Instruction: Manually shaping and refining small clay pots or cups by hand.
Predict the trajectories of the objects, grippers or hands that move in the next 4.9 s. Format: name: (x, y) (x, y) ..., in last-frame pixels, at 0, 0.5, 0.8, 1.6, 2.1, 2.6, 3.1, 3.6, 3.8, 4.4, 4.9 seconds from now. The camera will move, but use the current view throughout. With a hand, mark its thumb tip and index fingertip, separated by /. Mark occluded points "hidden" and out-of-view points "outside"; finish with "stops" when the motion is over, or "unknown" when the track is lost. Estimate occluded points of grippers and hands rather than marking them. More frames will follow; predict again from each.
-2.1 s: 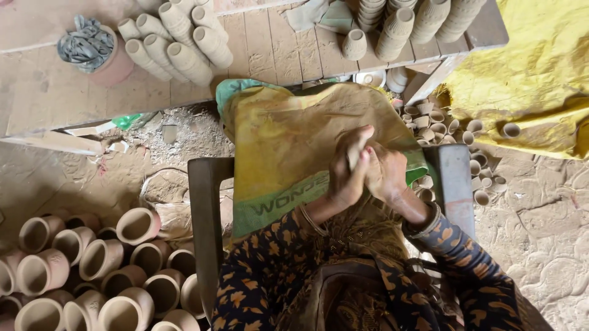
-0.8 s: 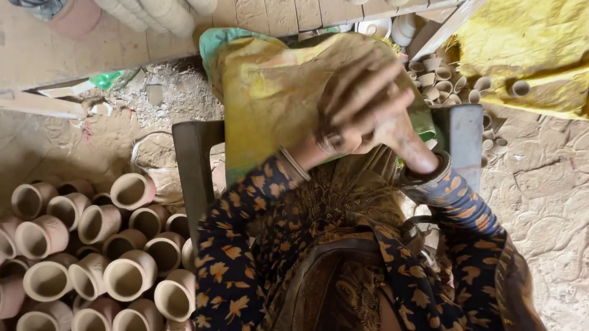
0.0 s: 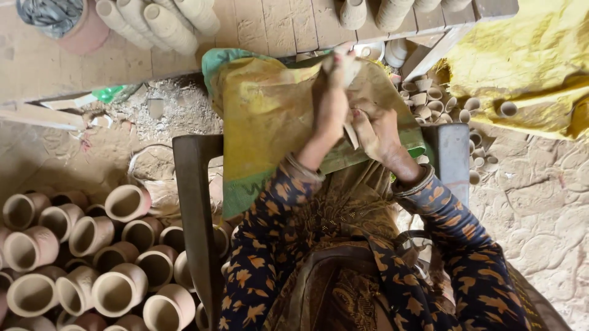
small ribbed clay cup: (355, 127) (381, 104) (364, 112) (356, 116) (351, 119) (363, 111) (360, 106) (353, 120) (345, 123) (343, 121) (341, 128)
pale piece of sandpaper: (346, 70) (321, 110) (325, 106) (374, 131) (330, 75) (350, 123) (346, 116) (346, 131) (322, 107) (337, 127) (328, 121)
left hand: (343, 65)/(353, 54) (305, 91)/(314, 81) (317, 97)/(321, 77) (377, 124)/(385, 93) (348, 88)/(346, 56) (347, 115)/(350, 92) (349, 126)/(353, 115) (347, 133)/(353, 117) (334, 136)/(338, 129) (355, 137)/(350, 129) (340, 140)/(339, 133)
right hand: (356, 115)/(350, 113) (395, 78)/(364, 100) (379, 76)/(350, 90) (354, 97)/(343, 101) (392, 101)/(385, 82) (369, 91)/(354, 93) (374, 90)/(352, 89) (357, 103)/(339, 101) (349, 103)/(334, 110) (347, 104)/(337, 110) (347, 106)/(331, 117)

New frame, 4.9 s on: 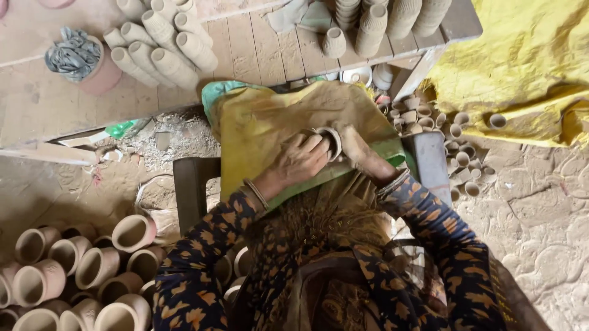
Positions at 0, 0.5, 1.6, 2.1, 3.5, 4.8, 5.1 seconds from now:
small ribbed clay cup: (331, 143) (340, 136) (337, 144) (339, 147) (329, 149) (332, 141) (343, 148)
pale piece of sandpaper: (318, 137) (330, 154) (324, 163) (331, 155) (317, 150) hidden (333, 157)
left hand: (330, 154)/(329, 148) (335, 153)/(339, 146) (333, 161)/(338, 155) (335, 161)/(341, 154) (324, 159)/(329, 155) (329, 148)/(331, 144) (344, 159)/(350, 154)
right hand: (335, 123)/(321, 134) (345, 114)/(326, 122) (342, 125)/(324, 130) (338, 127)/(324, 136) (331, 128)/(329, 156) (339, 128)/(328, 124) (346, 130)/(331, 122)

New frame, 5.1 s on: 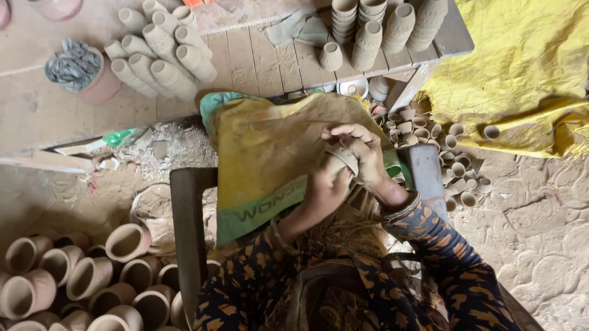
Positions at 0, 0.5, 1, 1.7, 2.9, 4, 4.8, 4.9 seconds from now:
small ribbed clay cup: (344, 156) (352, 159) (349, 155) (341, 158) (337, 134) (330, 138) (329, 132) (328, 130)
pale piece of sandpaper: (335, 165) (341, 173) (340, 165) (336, 158) (302, 145) (305, 149) (301, 144) (303, 141)
left hand: (345, 167)/(351, 162) (348, 167)/(352, 164) (350, 168)/(353, 164) (336, 165)/(340, 159) (283, 136)/(295, 126) (283, 140)/(301, 124) (288, 146)/(298, 130) (290, 147)/(298, 130)
right hand: (347, 138)/(332, 131) (347, 136)/(336, 127) (352, 135)/(337, 131) (341, 138)/(330, 139) (338, 149)/(334, 121) (338, 138)/(338, 134) (349, 123)/(333, 118) (345, 128)/(333, 119)

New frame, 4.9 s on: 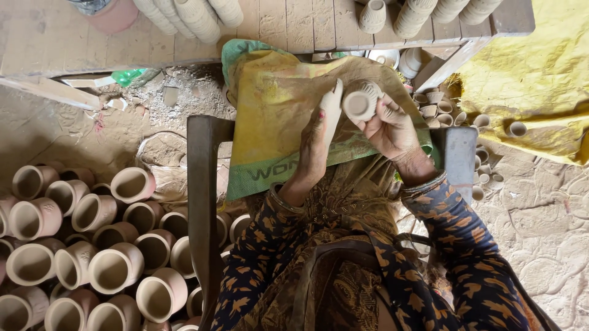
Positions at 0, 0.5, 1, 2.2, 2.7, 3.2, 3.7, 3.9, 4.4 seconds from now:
small ribbed clay cup: (361, 102) (355, 104) (360, 110) (360, 112) (361, 110) (345, 119) (348, 114) (350, 114) (360, 129)
pale piece of sandpaper: (330, 110) (325, 100) (355, 125) (354, 124) (352, 122) (327, 113) (323, 110) (321, 107) (347, 119)
left hand: (316, 113)/(326, 98) (318, 117)/(324, 93) (357, 132)/(359, 107) (351, 127)/(354, 108) (350, 127)/(353, 110) (334, 116)/(337, 103) (315, 112)/(321, 96) (321, 119)/(323, 96) (344, 118)/(348, 93)
right hand: (380, 103)/(368, 91) (355, 122)/(356, 108) (354, 122)/(351, 111) (359, 126)/(354, 119) (358, 125)/(353, 117) (347, 134)/(343, 126) (347, 134)/(346, 120) (349, 132)/(348, 118) (347, 140)/(344, 135)

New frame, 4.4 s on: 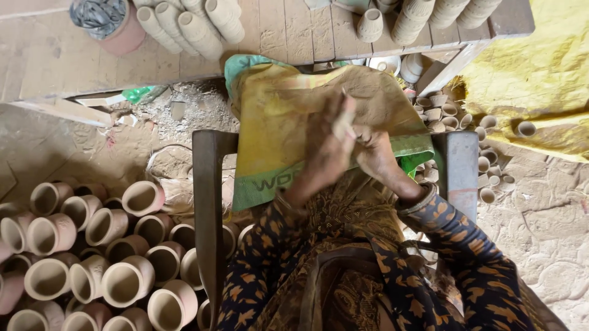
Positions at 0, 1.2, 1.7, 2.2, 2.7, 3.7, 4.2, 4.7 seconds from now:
small ribbed clay cup: (358, 131) (357, 131) (339, 145) (342, 140) (355, 138) (336, 137) (369, 144) (362, 162)
pale piece of sandpaper: (343, 122) (346, 134) (318, 128) (323, 120) (342, 138) (320, 154) (341, 133) (358, 133)
left hand: (340, 122)/(343, 97) (344, 136)/(336, 100) (310, 123)/(318, 99) (324, 128)/(327, 99) (341, 136)/(334, 108) (319, 124)/(328, 119) (340, 144)/(346, 119) (366, 139)/(369, 107)
right hand: (345, 143)/(343, 138) (345, 139)/(340, 139) (337, 151)/(331, 144) (342, 155)/(335, 145) (347, 146)/(340, 140) (340, 152)/(337, 144) (379, 112)/(365, 120) (365, 134)/(355, 142)

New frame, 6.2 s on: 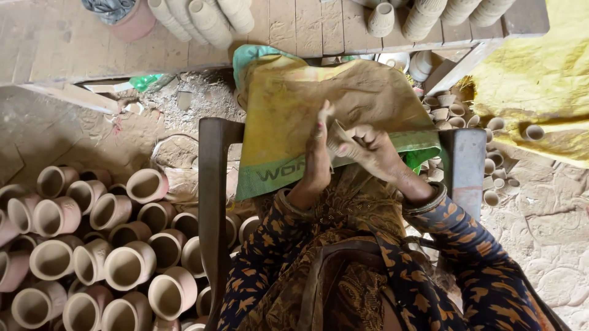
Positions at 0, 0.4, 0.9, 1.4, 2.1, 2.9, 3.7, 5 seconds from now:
small ribbed clay cup: (340, 139) (345, 132) (356, 128) (360, 132) (345, 134) (361, 131) (349, 128) (342, 133)
pale piece of sandpaper: (329, 124) (327, 122) (345, 132) (353, 136) (326, 122) (352, 137) (328, 119) (330, 157)
left hand: (317, 124)/(327, 103) (327, 128)/(331, 105) (350, 138)/(347, 114) (354, 138)/(352, 117) (336, 121)/(340, 112) (348, 138)/(347, 114) (333, 127)/(337, 103) (319, 124)/(333, 117)
right hand: (346, 147)/(341, 141) (345, 146)/(341, 136) (354, 141)/(351, 134) (361, 138)/(354, 133) (346, 148)/(339, 139) (351, 143)/(348, 134) (348, 145)/(346, 133) (342, 151)/(338, 139)

